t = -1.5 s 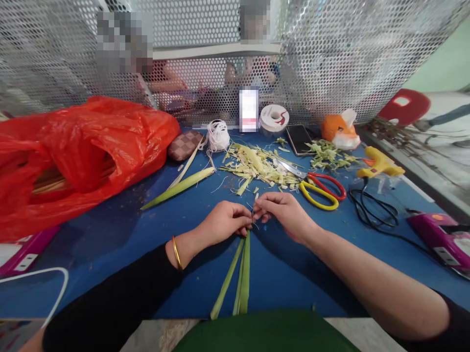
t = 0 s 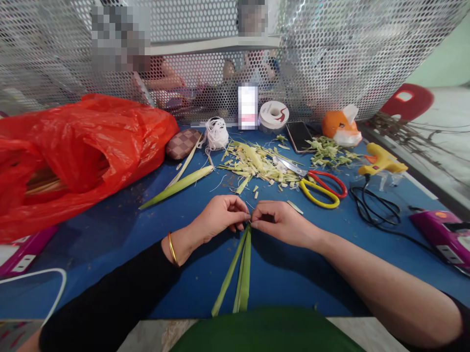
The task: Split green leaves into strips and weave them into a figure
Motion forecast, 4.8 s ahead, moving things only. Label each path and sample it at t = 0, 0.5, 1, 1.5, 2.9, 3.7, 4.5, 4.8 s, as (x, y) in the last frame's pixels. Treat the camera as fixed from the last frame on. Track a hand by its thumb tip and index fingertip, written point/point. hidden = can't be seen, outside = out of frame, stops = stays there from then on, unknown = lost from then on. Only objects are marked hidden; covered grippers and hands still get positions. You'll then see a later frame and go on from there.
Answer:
left hand: (252, 217)/(247, 215) (253, 219)/(248, 217) (247, 214)/(254, 218) (247, 213)/(252, 217) (248, 211)/(249, 209) (248, 220)/(251, 219) (247, 224)/(250, 227) (245, 219)/(245, 223)
right hand: (254, 223)/(257, 229) (255, 212)/(254, 208) (254, 218)/(252, 209) (257, 215)/(255, 205) (263, 226)/(266, 228) (263, 222)/(265, 227) (262, 225)/(260, 229) (265, 223)/(266, 229)

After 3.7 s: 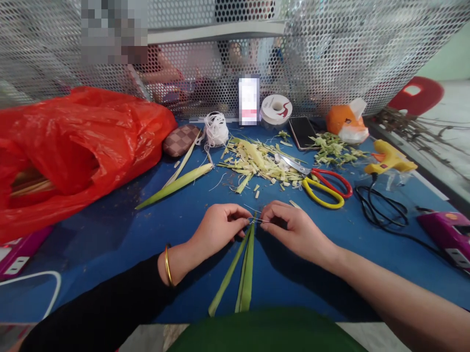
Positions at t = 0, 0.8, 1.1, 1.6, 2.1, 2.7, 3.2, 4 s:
left hand: (248, 221)/(252, 220) (248, 225)/(250, 228) (245, 220)/(246, 224) (237, 218)/(239, 222) (246, 207)/(246, 213) (249, 208)/(245, 213) (249, 207)/(244, 213) (254, 207)/(248, 214)
right hand: (264, 223)/(266, 229) (263, 226)/(261, 231) (266, 224)/(267, 231) (273, 226)/(275, 236) (267, 224)/(271, 230) (256, 215)/(261, 222) (257, 214)/(262, 222) (254, 214)/(259, 220)

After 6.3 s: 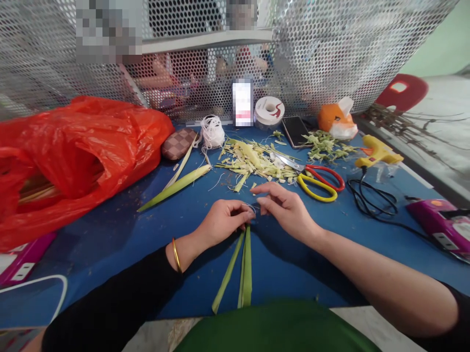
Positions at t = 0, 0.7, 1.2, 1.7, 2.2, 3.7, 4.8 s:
thin white thread: (253, 209) (250, 212) (248, 221) (249, 221) (253, 212) (254, 220) (252, 217)
left hand: (254, 215)/(253, 220) (254, 207)/(250, 211) (254, 216)/(248, 214) (244, 216)/(249, 218) (248, 216)/(249, 218) (244, 208)/(242, 210) (246, 207)/(241, 210)
right hand: (257, 201)/(253, 200) (255, 215)/(257, 221) (266, 218)/(262, 225) (259, 214)/(249, 208) (257, 213)/(247, 208) (262, 223)/(267, 232) (261, 226)/(265, 236)

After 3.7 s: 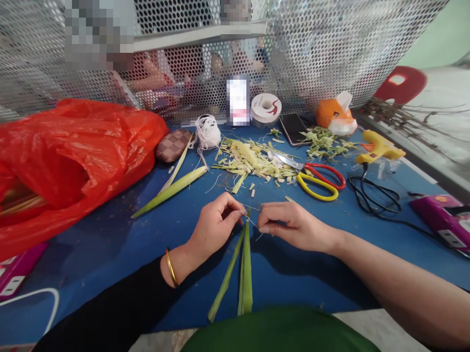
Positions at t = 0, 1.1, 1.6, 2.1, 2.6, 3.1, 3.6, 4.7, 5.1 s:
bunch of green leaf strips: (242, 264) (241, 265) (242, 267) (243, 267) (241, 266) (239, 274) (227, 229) (198, 235) (187, 221)
thin white thread: (253, 224) (250, 222) (253, 221) (253, 222) (252, 218) (248, 213) hidden hidden hidden
left hand: (242, 211)/(240, 214) (244, 211)/(239, 213) (250, 214)/(242, 219) (248, 215)/(242, 218) (248, 210)/(243, 207) (249, 206)/(243, 196) (242, 180)/(246, 188) (223, 179)/(222, 183) (206, 169)/(205, 171)
right hand: (261, 227)/(266, 237) (260, 232)/(264, 242) (261, 226)/(267, 236) (260, 224)/(267, 233) (256, 217)/(261, 222) (247, 220)/(246, 212) (250, 176)/(255, 184) (261, 172)/(259, 177) (308, 181)/(302, 174)

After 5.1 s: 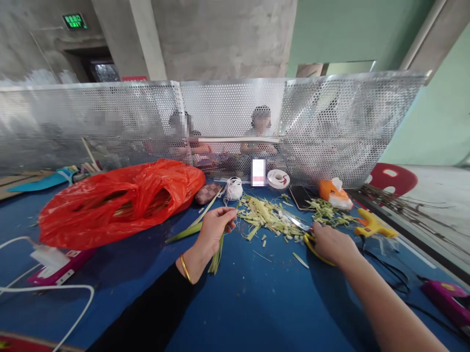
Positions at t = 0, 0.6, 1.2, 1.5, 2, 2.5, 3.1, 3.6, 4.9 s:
bunch of green leaf strips: (218, 246) (223, 244) (230, 248) (230, 249) (233, 251) (234, 252) (236, 253) (236, 254) (230, 249)
scissors with red and yellow handles: (311, 235) (308, 218) (280, 244) (275, 249) stops
left hand: (239, 211)/(237, 212) (238, 211)/(238, 207) (237, 212)/(240, 210) (240, 211)/(243, 211) (244, 215)/(246, 214) (246, 216)/(247, 214) (247, 217)/(248, 214) (246, 217)/(247, 214) (241, 215)/(239, 209)
right hand: (317, 241)/(312, 234) (304, 227)/(298, 213) (285, 236)/(271, 245) (279, 240)/(266, 255) (274, 240)/(259, 253) (269, 239)/(256, 251) (269, 240)/(257, 253) (271, 238)/(259, 252) (274, 238)/(258, 253)

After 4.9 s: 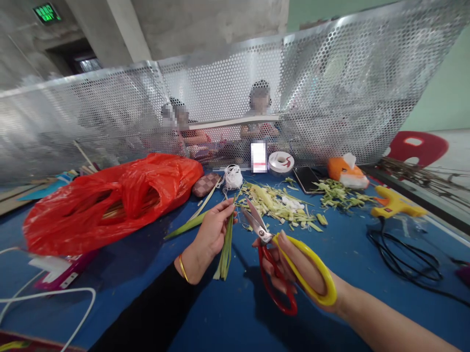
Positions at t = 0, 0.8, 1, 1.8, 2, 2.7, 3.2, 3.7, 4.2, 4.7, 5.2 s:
bunch of green leaf strips: (227, 244) (229, 247) (229, 247) (230, 245) (230, 245) (230, 245) (227, 240) (276, 246) (279, 252) (278, 252) (268, 252)
scissors with red and yellow handles: (274, 248) (278, 248) (278, 248) (278, 247) (278, 247) (284, 231) (301, 218) (303, 223) stops
left hand: (237, 207)/(235, 200) (241, 209)/(238, 203) (241, 209)/(238, 203) (245, 207)/(244, 214) (245, 207)/(244, 216) (240, 210)/(242, 206) (238, 203)/(235, 204) (255, 199)/(251, 207) (258, 208)/(252, 219) (244, 199)/(247, 211) (260, 211)/(258, 216)
right hand: (272, 232)/(257, 248) (273, 225)/(258, 247) (272, 226)/(258, 247) (270, 228)/(259, 247) (271, 228)/(260, 247) (271, 227)/(271, 235) (296, 221)/(298, 218) (252, 223)/(263, 237) (256, 228)/(262, 240) (257, 231)/(261, 241) (260, 223)/(267, 237)

